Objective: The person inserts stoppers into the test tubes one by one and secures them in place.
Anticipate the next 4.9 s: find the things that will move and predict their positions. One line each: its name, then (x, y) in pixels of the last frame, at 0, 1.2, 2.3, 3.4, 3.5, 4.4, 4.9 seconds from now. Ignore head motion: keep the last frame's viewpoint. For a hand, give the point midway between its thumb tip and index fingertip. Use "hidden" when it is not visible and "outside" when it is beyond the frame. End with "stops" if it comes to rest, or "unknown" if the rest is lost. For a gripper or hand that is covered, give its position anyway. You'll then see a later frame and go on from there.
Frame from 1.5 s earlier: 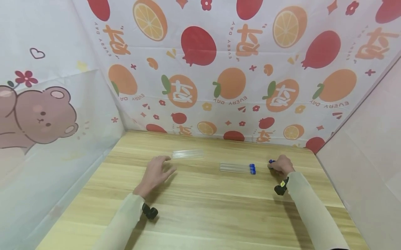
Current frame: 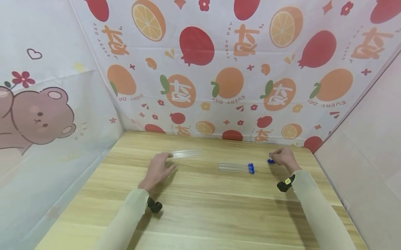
clear test tube: (187, 156) (187, 157) (189, 164) (191, 162) (191, 160) (197, 150) (200, 149)
blue stopper: (270, 155) (258, 148) (250, 147) (247, 148) (247, 147) (244, 141) (241, 140)
left hand: (164, 162) (171, 159) (173, 164) (175, 163) (174, 161) (180, 152) (183, 150)
right hand: (261, 157) (250, 148) (241, 148) (239, 148) (238, 148) (235, 142) (232, 140)

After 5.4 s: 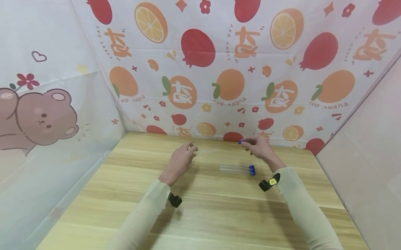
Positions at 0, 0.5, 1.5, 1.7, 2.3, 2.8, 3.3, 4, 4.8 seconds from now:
clear test tube: (204, 152) (206, 152) (210, 149) (210, 149) (210, 150) (211, 150) (211, 151) (212, 150) (219, 146)
blue stopper: (240, 142) (236, 143) (229, 146) (228, 146) (226, 147) (226, 147) (226, 148) (226, 148) (236, 143)
left hand: (185, 153) (187, 152) (190, 151) (191, 151) (192, 151) (194, 153) (194, 153) (195, 152) (197, 150)
right hand: (231, 143) (227, 143) (219, 146) (218, 146) (217, 148) (217, 148) (217, 150) (217, 149) (226, 142)

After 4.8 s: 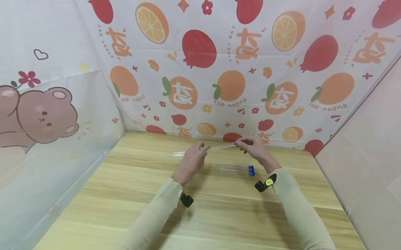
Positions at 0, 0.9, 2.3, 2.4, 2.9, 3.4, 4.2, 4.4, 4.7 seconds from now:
clear test tube: (220, 147) (229, 149) (234, 157) (234, 158) (235, 161) stops
blue stopper: (236, 144) (245, 146) (250, 155) (251, 156) (250, 160) stops
left hand: (197, 151) (206, 152) (209, 164) (210, 165) stops
right hand: (227, 143) (237, 144) (243, 157) (243, 157) (244, 162) (244, 166) (244, 163) stops

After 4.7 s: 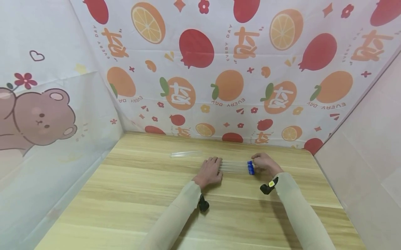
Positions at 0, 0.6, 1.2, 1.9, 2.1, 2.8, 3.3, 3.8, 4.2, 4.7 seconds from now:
left hand: (211, 166) (207, 163) (196, 165) (183, 168) (178, 169) (168, 170) (166, 168) stops
right hand: (243, 161) (244, 154) (252, 149) (261, 152) (262, 156) (260, 166) (260, 166) (259, 166) (260, 163) (262, 162)

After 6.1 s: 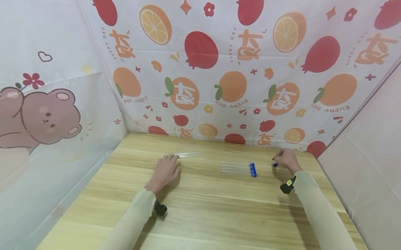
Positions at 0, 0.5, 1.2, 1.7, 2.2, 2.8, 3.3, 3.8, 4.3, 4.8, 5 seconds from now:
blue stopper: (273, 159) (272, 156) (269, 154) (266, 153) (265, 153) (265, 153) (264, 152) (264, 152) (262, 151) (260, 148) (259, 147)
left hand: (168, 162) (170, 160) (172, 159) (172, 158) (174, 159) (176, 162) (176, 163) (176, 164) (174, 162) (177, 158) (179, 156)
right hand: (266, 160) (263, 155) (260, 153) (256, 152) (256, 152) (255, 152) (255, 151) (254, 151) (253, 150) (251, 147) (250, 146)

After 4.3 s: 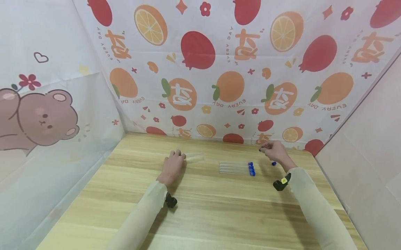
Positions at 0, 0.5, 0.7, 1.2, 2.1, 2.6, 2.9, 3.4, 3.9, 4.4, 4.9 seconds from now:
clear test tube: (190, 160) (192, 155) (193, 155) (197, 153) (205, 152) (207, 150) (208, 150) (210, 148) (212, 148) stops
blue stopper: (260, 150) (258, 147) (258, 146) (254, 143) (248, 140) (245, 140) (243, 140) (237, 140) (234, 143) (232, 143) (230, 145)
left hand: (172, 163) (176, 159) (177, 157) (181, 155) (186, 152) (189, 152) (189, 151) (191, 150) (193, 150) stops
right hand: (251, 150) (250, 147) (249, 146) (246, 143) (240, 139) (237, 140) (234, 141) (228, 141) (225, 144) (223, 144) (222, 146)

